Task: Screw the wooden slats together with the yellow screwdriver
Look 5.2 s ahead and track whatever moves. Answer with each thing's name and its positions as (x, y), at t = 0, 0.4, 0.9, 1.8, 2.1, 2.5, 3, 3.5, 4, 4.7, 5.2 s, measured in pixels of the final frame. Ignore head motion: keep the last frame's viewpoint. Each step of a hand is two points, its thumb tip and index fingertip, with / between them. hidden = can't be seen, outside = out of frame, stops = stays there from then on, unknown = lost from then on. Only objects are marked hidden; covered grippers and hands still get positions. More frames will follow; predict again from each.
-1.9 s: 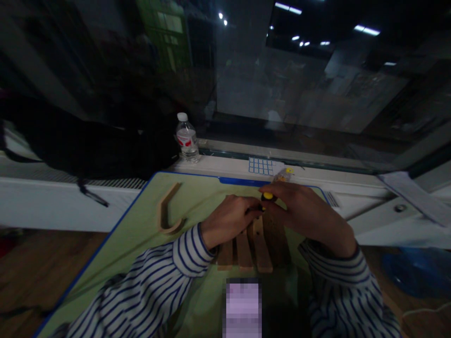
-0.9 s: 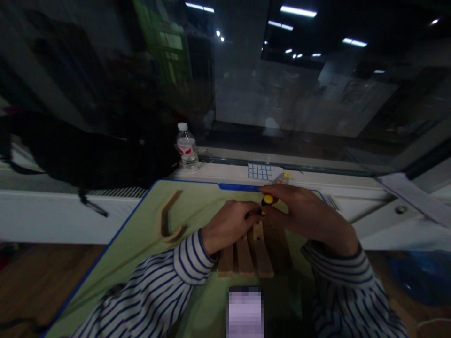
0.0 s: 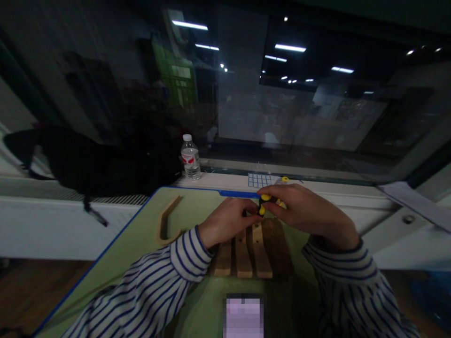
right hand: (267, 205)/(259, 203) (266, 204)/(260, 202) (264, 204)/(259, 202) (261, 205)/(257, 198) (263, 203)/(253, 195) (261, 204)/(257, 201) (259, 206)/(263, 203) (258, 206)/(261, 201) (265, 204)/(253, 196) (259, 205)/(257, 201) (259, 206)/(253, 195)

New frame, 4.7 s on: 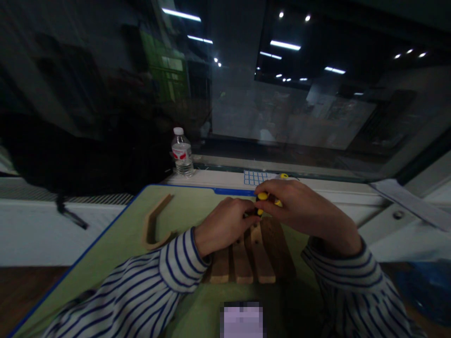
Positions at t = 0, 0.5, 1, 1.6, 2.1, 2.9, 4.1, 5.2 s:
right hand: (258, 204)/(255, 199) (258, 204)/(252, 192) (262, 204)/(251, 196) (260, 205)/(254, 198) (258, 205)/(256, 200) (264, 203)/(251, 195) (257, 205)/(253, 199) (261, 203)/(249, 189)

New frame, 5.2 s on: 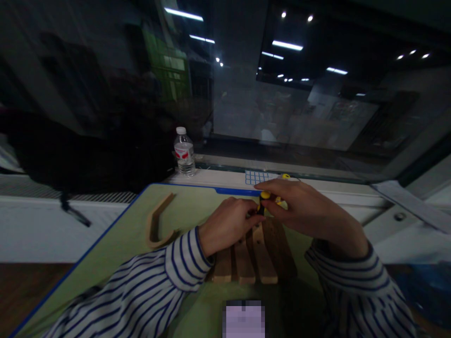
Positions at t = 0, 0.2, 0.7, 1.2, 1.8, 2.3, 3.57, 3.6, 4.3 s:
right hand: (265, 203)/(253, 189) (267, 202)/(254, 193) (263, 203)/(257, 196) (262, 203)/(259, 197) (267, 203)/(255, 194) (262, 204)/(256, 197) (265, 204)/(255, 196) (264, 204)/(255, 197) (261, 207)/(260, 201)

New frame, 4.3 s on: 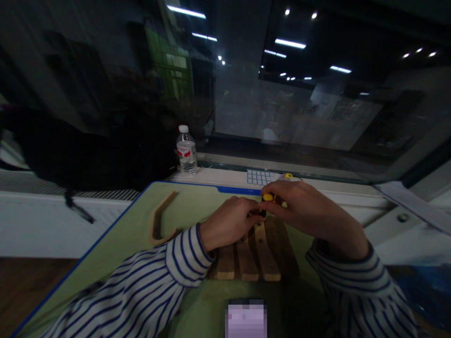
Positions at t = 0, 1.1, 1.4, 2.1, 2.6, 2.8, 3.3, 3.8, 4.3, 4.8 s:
right hand: (262, 206)/(262, 200) (265, 202)/(258, 196) (263, 204)/(260, 200) (268, 205)/(254, 192) (266, 203)/(257, 196) (264, 203)/(258, 198) (263, 205)/(261, 199) (263, 205)/(258, 193) stops

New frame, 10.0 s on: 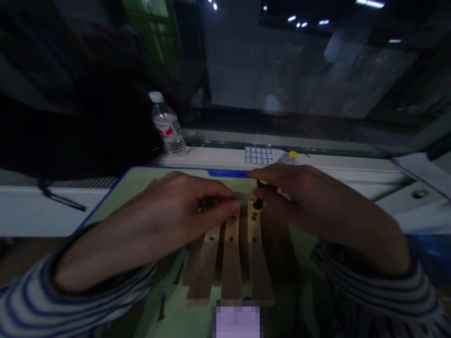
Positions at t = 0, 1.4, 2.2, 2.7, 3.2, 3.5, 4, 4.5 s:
right hand: (261, 194)/(250, 192) (265, 195)/(257, 200) (259, 196)/(255, 193) (265, 196)/(252, 190) (267, 195)/(253, 190) (261, 196)/(253, 190) (257, 198)/(255, 192) (261, 198)/(251, 181)

